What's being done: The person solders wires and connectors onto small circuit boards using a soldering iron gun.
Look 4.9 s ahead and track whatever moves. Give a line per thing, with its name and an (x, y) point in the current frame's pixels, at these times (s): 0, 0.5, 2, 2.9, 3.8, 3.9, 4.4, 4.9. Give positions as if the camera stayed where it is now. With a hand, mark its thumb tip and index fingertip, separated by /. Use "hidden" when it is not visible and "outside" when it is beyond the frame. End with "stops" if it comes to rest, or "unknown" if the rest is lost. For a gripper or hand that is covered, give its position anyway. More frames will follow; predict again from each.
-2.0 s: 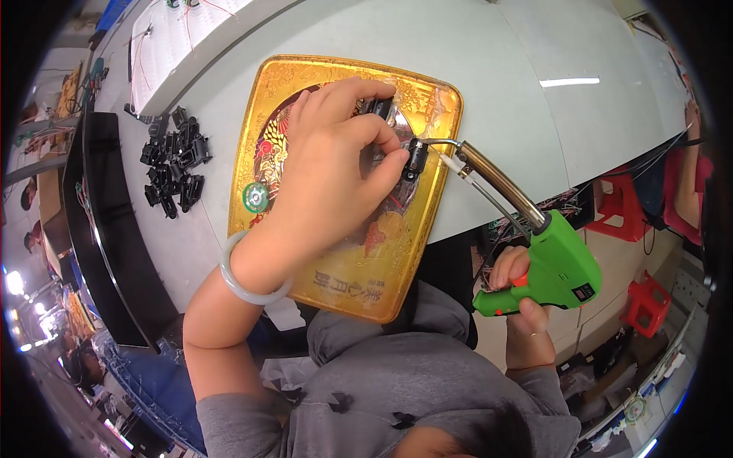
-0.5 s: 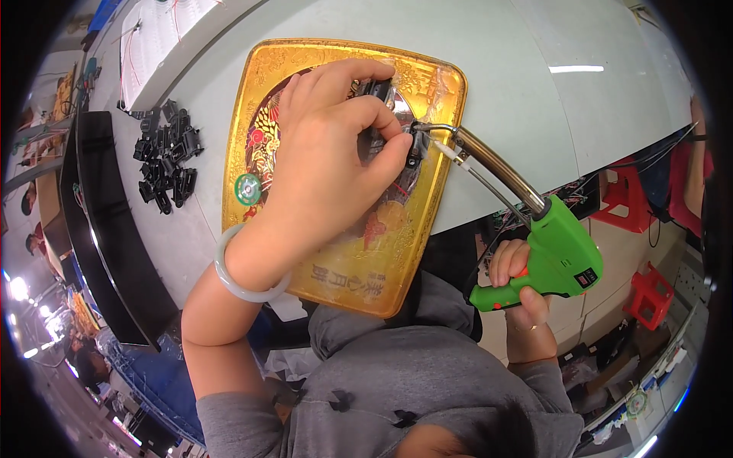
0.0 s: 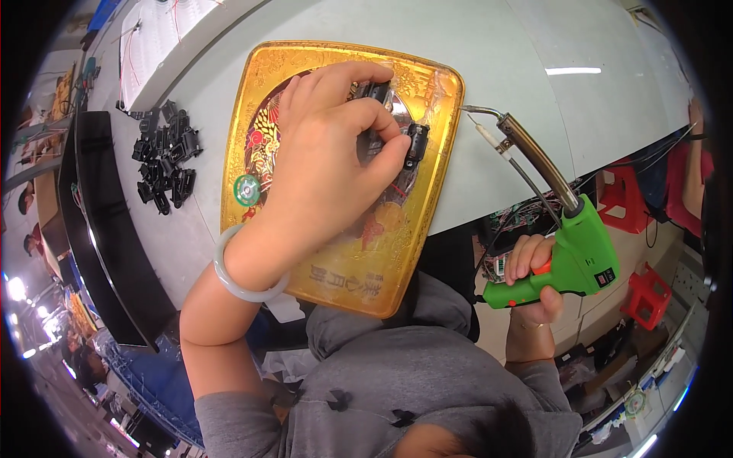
green soldering gun: (580, 238) (575, 234) (576, 238) (570, 235) (568, 218) (567, 218) (566, 223) (561, 234)
right hand: (550, 297)/(534, 263) (545, 292)/(530, 260) (545, 298)/(529, 264) (550, 292)/(523, 251) (552, 268)/(533, 253) (553, 267)/(534, 253) (549, 272)/(532, 257) (535, 279)/(521, 263)

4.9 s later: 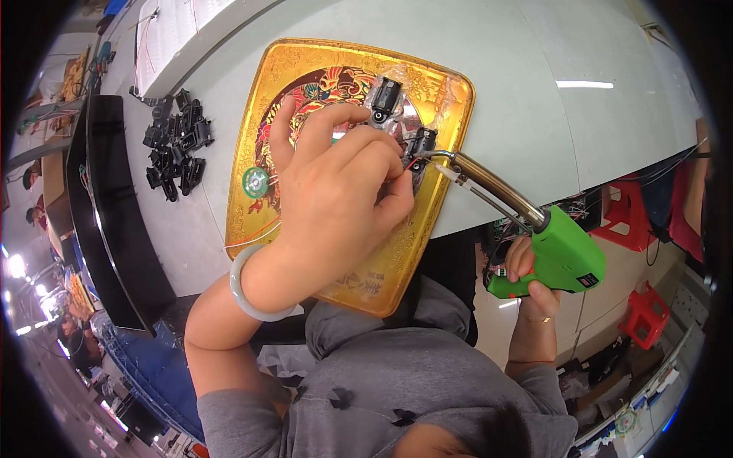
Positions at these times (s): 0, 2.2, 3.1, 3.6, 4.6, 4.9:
green soldering gun: (562, 245) (584, 239) (575, 118) (589, 120) (579, 111) (577, 109)
wired green circuit board assembly: (255, 182) (254, 183) (305, 173) (170, 390) (80, 243) (84, 233)
black plastic connector: (421, 147) (421, 147) (405, 151) (182, 407) hidden hidden
left hand: (391, 171)/(385, 178) (390, 170)/(384, 164) (317, 184)/(296, 173) (175, 428)/(160, 408) (67, 227)/(69, 226) (75, 211)/(77, 212)
right hand: (534, 288)/(521, 271) (561, 293)/(539, 247) (556, 196)/(514, 111) (583, 165)/(550, 84) (565, 178)/(537, 110) (568, 179)/(538, 112)

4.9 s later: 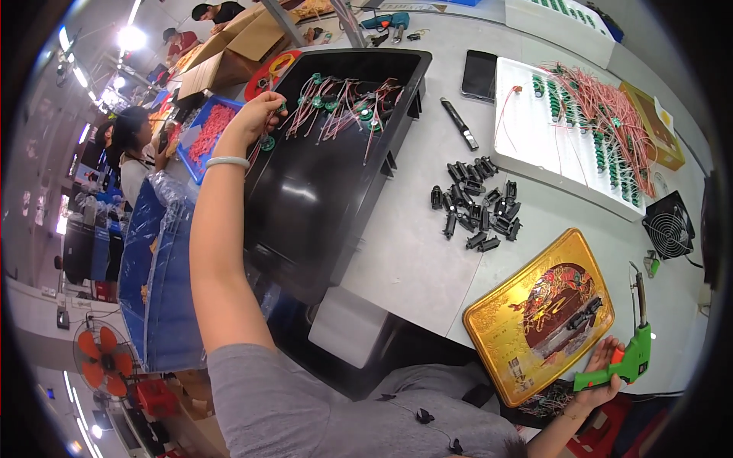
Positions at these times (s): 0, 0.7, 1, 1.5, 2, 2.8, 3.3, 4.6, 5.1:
green soldering gun: (636, 350) (635, 354) (643, 349) (634, 353) (637, 360) (636, 360) (634, 393) (608, 429) (610, 434)
wired green circuit board assembly: (270, 124) (330, 96) hidden hidden hidden hidden hidden hidden hidden
wired green circuit board assembly: (514, 93) (514, 93) (514, 93) (514, 93) (514, 93) (573, 48) (529, 445) stops
left hand: (285, 99)/(284, 101) (354, 63)/(351, 59) (439, 306)/(453, 294) (482, 316)/(501, 287) (492, 94)/(495, 85) (536, 23)/(538, 26) (538, 425)/(532, 424) (527, 451)/(526, 447) (528, 441)/(524, 438)
right hand: (613, 379)/(621, 344) (610, 383)/(619, 347) (618, 376)/(634, 333) (609, 384)/(630, 333) (611, 386)/(622, 353) (609, 385)/(621, 353) (601, 418)/(614, 376) (543, 443)/(588, 404) (547, 438)/(594, 402)

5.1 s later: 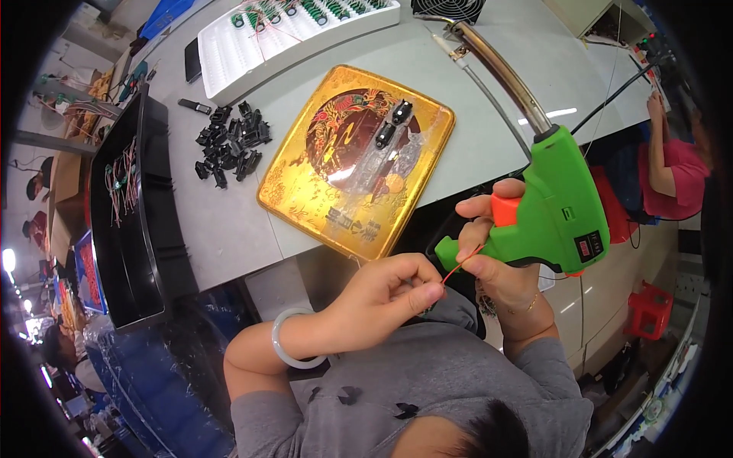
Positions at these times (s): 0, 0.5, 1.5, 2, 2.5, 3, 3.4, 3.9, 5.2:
green soldering gun: (559, 195) (544, 177) (528, 182) (536, 183) (535, 185) (534, 191) (532, 188) (529, 185) (521, 189)
wired green circuit board assembly: (441, 286) (355, 269) (313, 175) (322, 173) (326, 165) (301, 144) (300, 145) (303, 152) (316, 163)
left hand: (438, 291)/(436, 289) (344, 240)/(348, 253) (336, 160)/(331, 162) (376, 142)/(372, 143) (388, 128)/(381, 135) (392, 137)/(384, 142) (397, 138)/(385, 144) (400, 137)/(392, 146) (399, 140)/(391, 147)
right hand: (458, 269)/(485, 182) (485, 232)/(486, 166) (499, 243)/(483, 196) (512, 229)/(499, 190) (512, 229)/(499, 193) (512, 228)/(496, 200) (520, 223)/(497, 204) (519, 221)/(499, 211) (507, 225)/(492, 221)

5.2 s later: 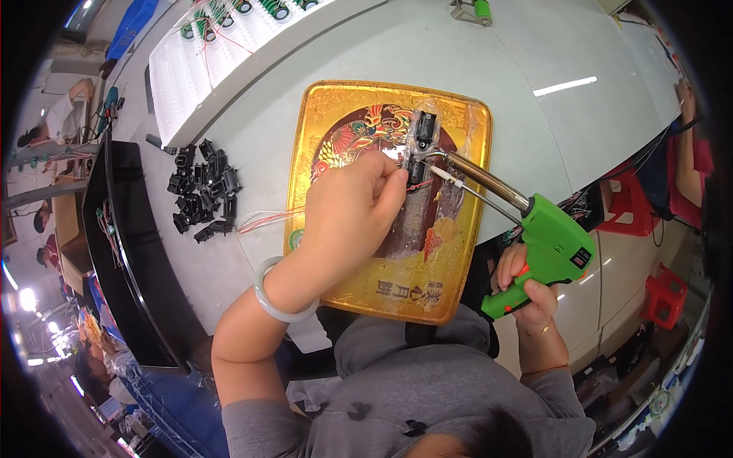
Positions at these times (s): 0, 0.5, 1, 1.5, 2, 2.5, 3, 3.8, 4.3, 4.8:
green soldering gun: (552, 237) (547, 247) (545, 264) (570, 252) (573, 244) (578, 238) (582, 228) (573, 221) (568, 216) (568, 225)
wired green circuit board assembly: (292, 232) (294, 234) (295, 234) (295, 234) (289, 229) (268, 215) (296, 239) stops
left hand: (399, 179)/(389, 187) (402, 180)/(394, 186) (403, 179)/(393, 189) (401, 174)/(390, 183) (395, 171)/(386, 178) (396, 183)/(395, 177) (395, 196)/(390, 196) stops
right hand: (530, 286)/(514, 272) (516, 291)/(506, 279) (508, 303)/(502, 282) (546, 300)/(522, 259) (558, 297)/(525, 247) (570, 298)/(530, 235) (585, 281)/(539, 251) unknown

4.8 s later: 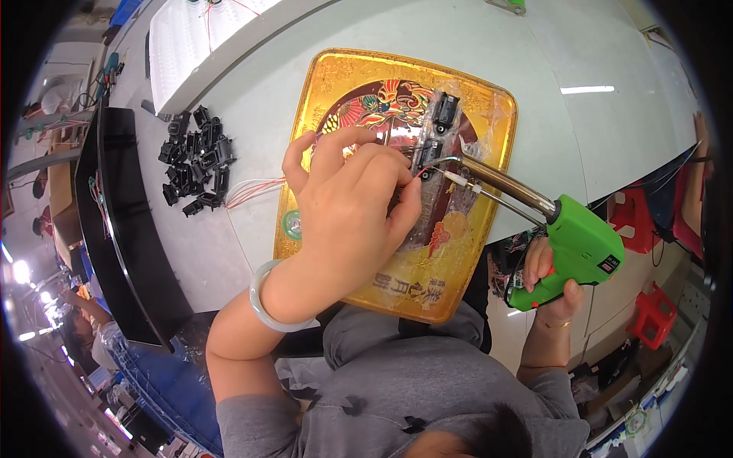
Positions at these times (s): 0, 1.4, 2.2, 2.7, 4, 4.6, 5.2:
green soldering gun: (581, 237) (588, 167) (578, 164) (567, 149) (584, 183) (594, 140) (589, 133)
wired green circuit board assembly: (292, 222) (293, 224) (351, 177) (287, 195) (73, 150) hidden hidden
black plastic connector: (429, 157) (429, 157) (429, 157) (337, 146) hidden hidden hidden
left hand: (401, 182)/(398, 185) (403, 180)/(399, 183) (363, 177)/(332, 172) (300, 209)/(276, 213) (75, 136)/(75, 135) outside (114, 0)/outside
right hand: (576, 284)/(542, 273) (600, 230)/(539, 179) (587, 222)/(526, 171) (572, 209)/(518, 160) (575, 244)/(541, 190) (598, 209)/(543, 155) (598, 202)/(543, 149)

